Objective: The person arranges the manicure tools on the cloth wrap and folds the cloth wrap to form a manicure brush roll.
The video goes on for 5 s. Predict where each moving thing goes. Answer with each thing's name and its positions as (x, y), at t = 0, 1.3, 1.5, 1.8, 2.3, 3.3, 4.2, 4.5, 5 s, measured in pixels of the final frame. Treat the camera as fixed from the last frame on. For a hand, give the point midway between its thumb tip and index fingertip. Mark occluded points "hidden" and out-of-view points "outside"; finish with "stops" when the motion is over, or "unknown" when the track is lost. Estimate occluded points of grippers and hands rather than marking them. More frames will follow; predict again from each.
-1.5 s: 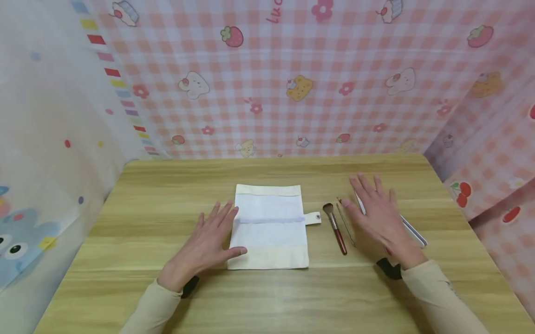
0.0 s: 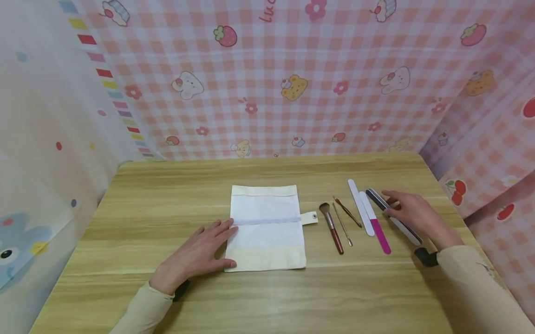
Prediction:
gray and white nail buffer: (393, 217) (367, 192) (354, 187) (335, 183) (309, 179) (266, 180) (254, 187) (251, 187) (250, 192)
right hand: (376, 200) (363, 168) (351, 165) (333, 160) (309, 154) (268, 155) (260, 163) (258, 163) (256, 168)

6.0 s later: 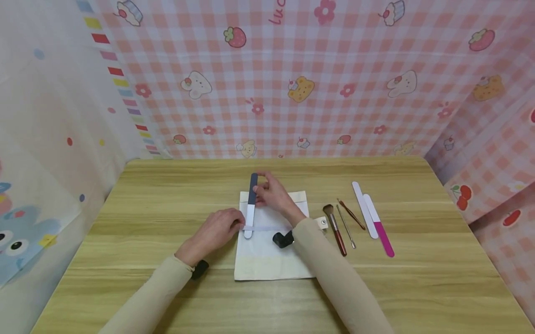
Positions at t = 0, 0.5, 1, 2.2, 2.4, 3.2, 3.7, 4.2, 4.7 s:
gray and white nail buffer: (251, 206) (250, 214) (249, 220) (247, 229) (246, 230) (247, 239) (250, 242) stops
left hand: (243, 224) (242, 222) (242, 223) (240, 252) (240, 256) (241, 254) (242, 257) (250, 239) (254, 238)
right hand: (255, 179) (253, 186) (250, 192) (248, 201) (247, 200) (247, 205) (256, 198) (297, 196) (339, 195)

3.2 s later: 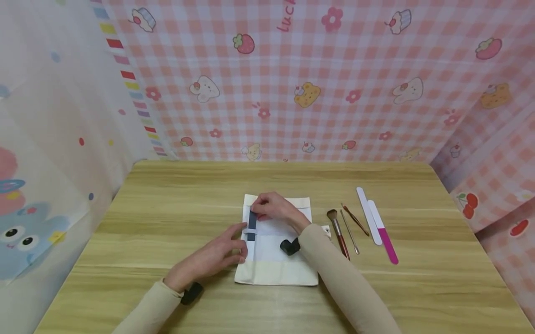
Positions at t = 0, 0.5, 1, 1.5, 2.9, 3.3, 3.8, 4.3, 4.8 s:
pink and white nail file: (382, 230) (382, 230) (382, 230) (382, 230) (386, 229) (393, 228) (398, 226) (399, 220) (398, 210)
left hand: (245, 255) (246, 259) (254, 241) (258, 241) stops
right hand: (252, 208) (260, 201) (301, 200) (344, 199) (372, 215) (377, 215) (382, 220) (384, 207) (386, 198)

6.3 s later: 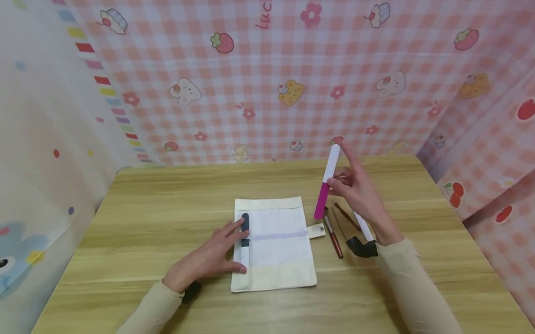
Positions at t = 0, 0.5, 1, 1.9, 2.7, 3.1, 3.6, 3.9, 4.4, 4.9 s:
pink and white nail file: (326, 182) (301, 182) (282, 181) (264, 191) (259, 201) (260, 204) (260, 211) (259, 215) (258, 224) (259, 233)
right hand: (330, 162) (304, 162) (286, 159) (267, 170) (262, 179) (262, 182) (260, 187) (259, 189) (257, 195) (256, 201)

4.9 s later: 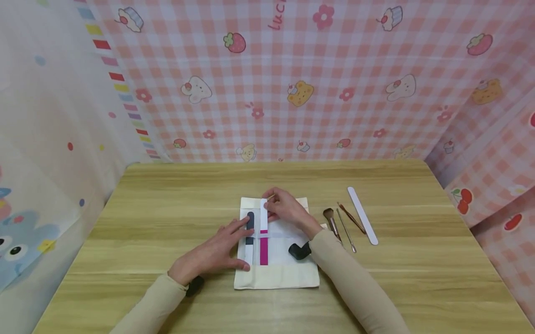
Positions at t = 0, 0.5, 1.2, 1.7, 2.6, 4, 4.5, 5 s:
pink and white nail file: (264, 232) (264, 241) (267, 246) stops
white nail file: (362, 215) (362, 215) (362, 215) (362, 215) (363, 215) (365, 215) (370, 211) (372, 207)
right hand: (262, 200) (261, 206) (266, 205) (286, 196) (349, 187) (357, 206) (361, 198) (363, 194)

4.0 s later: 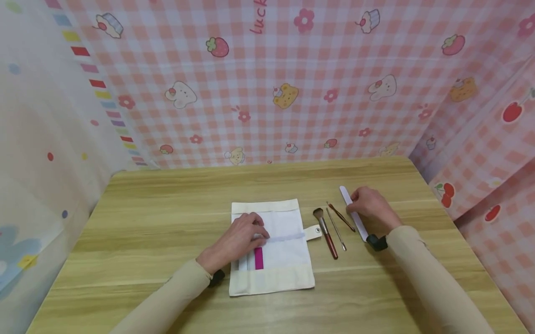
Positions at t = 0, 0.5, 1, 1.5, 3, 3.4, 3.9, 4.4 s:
white nail file: (354, 213) (358, 209) (360, 205) (359, 196) (317, 183) (299, 184) (284, 189) (278, 195)
right hand: (345, 205) (349, 196) (351, 192) (352, 181) (315, 167) (298, 169) (287, 165) (280, 171)

